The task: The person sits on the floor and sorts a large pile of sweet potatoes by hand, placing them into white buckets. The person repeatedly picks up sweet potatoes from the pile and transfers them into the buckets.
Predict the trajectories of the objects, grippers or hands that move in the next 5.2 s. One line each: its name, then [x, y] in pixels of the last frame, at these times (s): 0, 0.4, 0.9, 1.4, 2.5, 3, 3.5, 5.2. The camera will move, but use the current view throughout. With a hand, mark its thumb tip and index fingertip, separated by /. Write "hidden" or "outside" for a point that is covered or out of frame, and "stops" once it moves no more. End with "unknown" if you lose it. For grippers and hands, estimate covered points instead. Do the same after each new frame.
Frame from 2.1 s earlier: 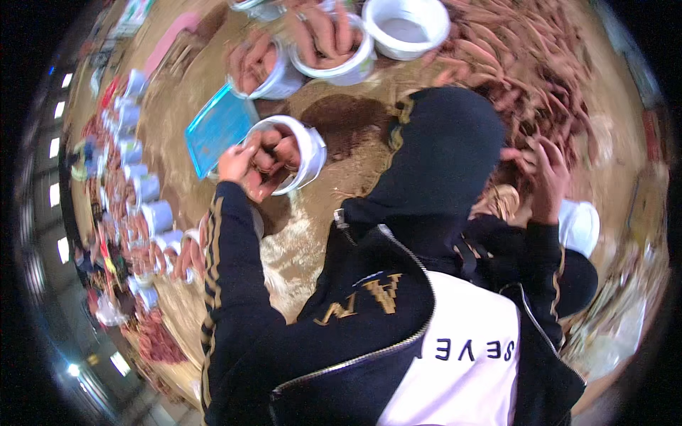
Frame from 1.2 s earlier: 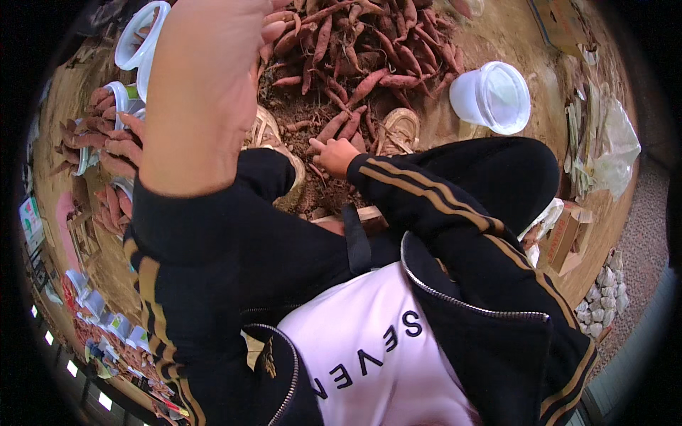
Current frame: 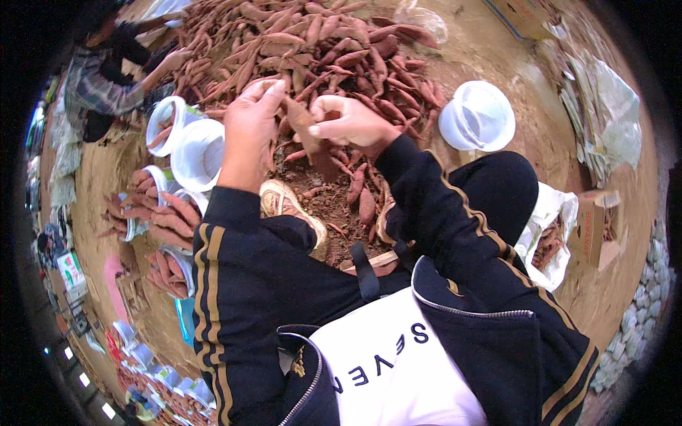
tapered sweet potato: [307, 130] [437, 90] [477, 121] [477, 121] hidden hidden hidden hidden
slender reddish sweet potato: [356, 184] [356, 184] [356, 184] [358, 182] [492, 126] hidden hidden hidden
plump reddish sweet potato: [367, 206] [367, 206] [367, 206] [367, 206] [367, 206] [365, 212] [330, 119] hidden
left hand: [282, 83]/[288, 85] [272, 67]/[275, 75] [267, 60]/[271, 62] [279, 63]/[277, 73] [280, 74]/[283, 76] [275, 72]/[274, 82] [308, 64]/[300, 74] [304, 95]/[285, 100]
right hand: [312, 133]/[321, 124] [419, 70]/[409, 70] [373, 117]/[370, 118] [350, 181]/[354, 178] [484, 99]/[483, 97] [365, 219]/[364, 204] [348, 110]/[342, 106] [374, 126]/[378, 124]

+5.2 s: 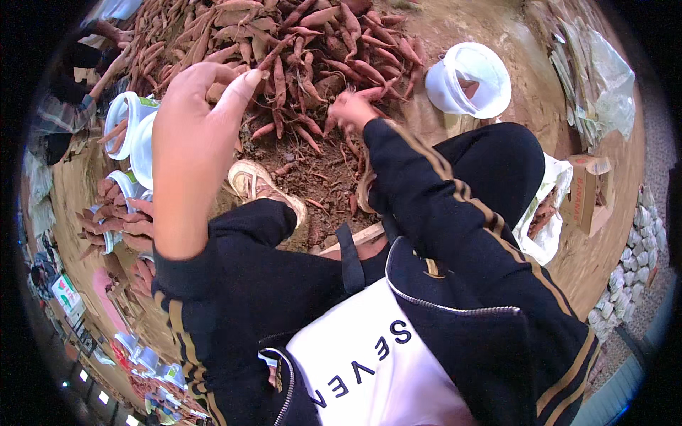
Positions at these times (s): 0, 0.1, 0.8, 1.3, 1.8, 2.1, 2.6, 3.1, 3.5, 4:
long large sweet potato: [332, 119] [339, 107] [314, 109] [209, 51] [202, 58] [229, 62] [134, 120] hidden hidden hidden
left hand: [248, 73]/[227, 83] [248, 77]/[225, 85] [237, 66]/[225, 81] [232, 71]/[241, 76] [213, 63]/[231, 65] [211, 60]/[231, 63] [212, 66]/[202, 81] [126, 82]/[134, 83] [114, 122]/[128, 109] [165, 64]/[174, 65]
right hand: [344, 89]/[348, 88] [325, 120]/[335, 109] [296, 112]/[299, 110] [246, 136]/[238, 130] [245, 109]/[245, 87] [280, 73]/[254, 77] [256, 95]/[245, 85] [163, 147]/[160, 143] [352, 66]/[361, 65] [304, 106]/[310, 106]

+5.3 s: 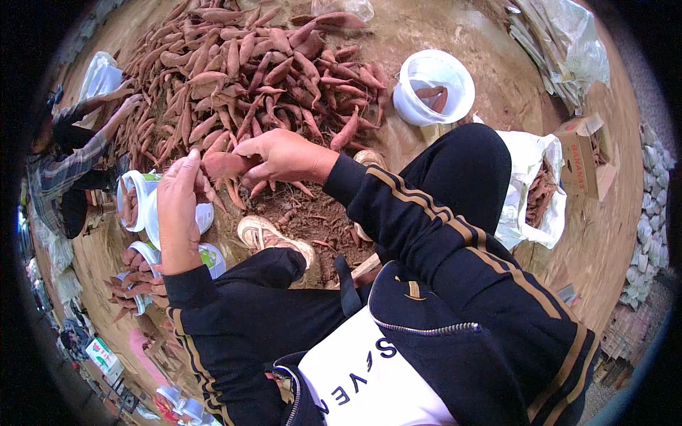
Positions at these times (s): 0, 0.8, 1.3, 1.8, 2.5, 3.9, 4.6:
short reddish sweet potato: [227, 164] [232, 147] [432, 70] hidden hidden hidden hidden
curved pink sweet potato: [345, 132] [345, 132] [345, 132] [345, 132] [224, 156] [206, 166] [219, 139]
left hand: [191, 150]/[198, 170] [208, 149]/[208, 173] [194, 177]/[190, 186] [212, 170]/[201, 174] [227, 172]/[222, 143] [187, 142]/[210, 142] [229, 153]/[210, 141]
right hand: [250, 184]/[237, 163] [252, 153]/[243, 131] [396, 64]/[390, 69] [359, 134]/[367, 140] [234, 141]/[245, 163] [223, 191]/[232, 200] [235, 150]/[240, 163]

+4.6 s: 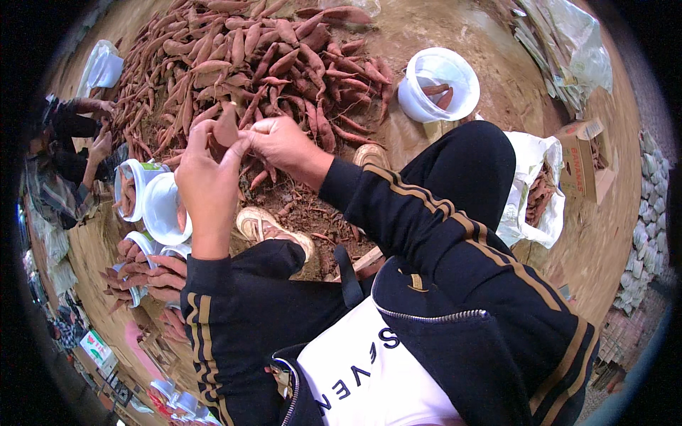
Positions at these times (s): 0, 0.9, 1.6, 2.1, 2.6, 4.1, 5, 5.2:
narrow pointed sweet potato: [311, 117] [311, 117] [311, 117] [311, 117] hidden [253, 122] [189, 138] [200, 132]
spindle-shaped red sweet potato: [325, 132] [325, 132] [325, 132] [325, 132] [325, 132] [325, 132] [298, 142] [278, 133]
left hand: [236, 140]/[216, 128] [191, 128]/[193, 125] [190, 133]/[193, 131] [202, 136]/[200, 137] [224, 129]/[213, 125] [255, 152]/[259, 155] [203, 135]/[207, 134] [216, 132]/[218, 134]
right hand: [240, 137]/[245, 151] [381, 66]/[372, 68] [307, 108]/[304, 107] [297, 149]/[302, 139] [297, 79]/[295, 82] [266, 107]/[271, 101] [302, 130]/[298, 130] [298, 120]/[286, 118]

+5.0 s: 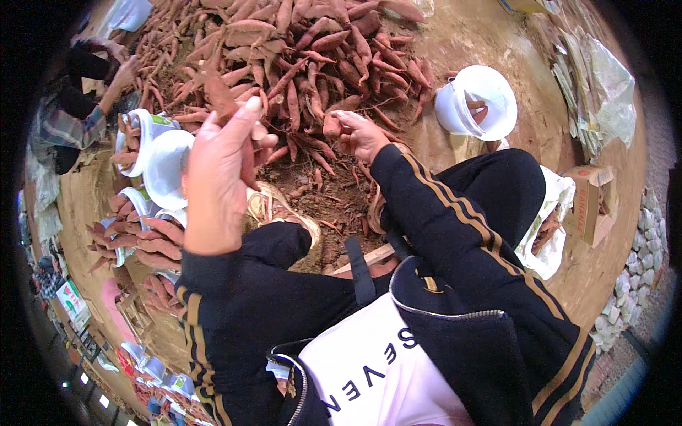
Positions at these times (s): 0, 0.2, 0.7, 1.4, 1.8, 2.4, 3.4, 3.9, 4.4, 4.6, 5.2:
narrow pointed sweet potato: [222, 98] [235, 93] [263, 93] [296, 104] [265, 84] hidden hidden hidden hidden hidden hidden
spindle-shaped red sweet potato: [332, 127] [331, 117] [302, 155] [315, 190] [294, 161] [503, 113] hidden hidden hidden hidden hidden
bunch of thin sweet potato roots: hidden hidden hidden hidden hidden hidden [312, 147] [323, 175] [335, 184] [329, 173] [298, 190]
left hand: [252, 99]/[253, 98] [266, 98]/[263, 101] [294, 111]/[295, 106] [321, 139]/[316, 136] [283, 101]/[291, 104] [207, 95]/[232, 92] [142, 179]/[169, 156] [145, 170]/[178, 142] [149, 161]/[185, 141] [146, 163]/[183, 143] [137, 176]/[180, 154]
right hand: [338, 115]/[334, 113] [353, 107]/[339, 101] [325, 129]/[320, 131] [326, 98]/[326, 97] [277, 134]/[290, 88] [491, 91]/[478, 86] [322, 157]/[326, 147] [336, 179]/[336, 173] [346, 179]/[344, 177] [343, 175]/[340, 170] [306, 194]/[299, 184]

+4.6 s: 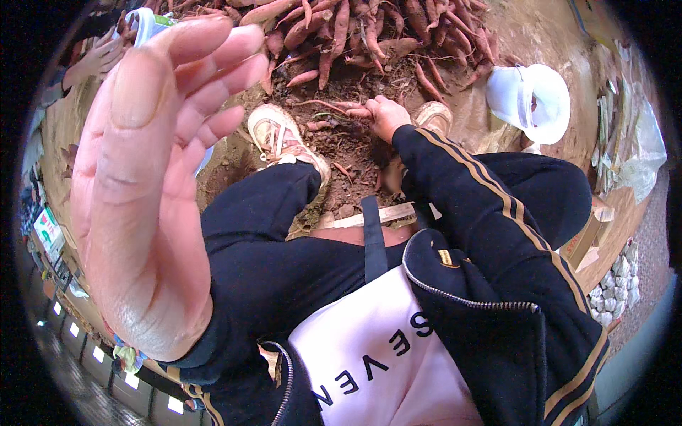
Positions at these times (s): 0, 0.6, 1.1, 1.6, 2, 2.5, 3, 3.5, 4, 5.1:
bunch of thin sweet potato roots: [357, 111] [316, 122] [364, 100] [356, 106] [396, 63] [638, 239] hidden hidden hidden hidden
small thin sweet potatoes: [428, 80] [428, 80] [428, 80] [428, 80] [428, 80] [428, 80] [428, 80] [424, 75] [420, 70] [386, 145]
left hand: [101, 69]/[196, 28] [75, 105]/[184, 50] [96, 78]/[195, 26] outside outside outside outside outside [131, 84]/[184, 47] [139, 55]/[193, 11]
right hand: [373, 118]/[370, 111] [324, 128]/[319, 115] [368, 114]/[376, 103] [358, 122]/[367, 113] [380, 62]/[377, 58] [656, 239]/[658, 241] [555, 240]/[558, 241] [438, 66]/[438, 60] [419, 75]/[433, 71] [373, 164]/[374, 160]

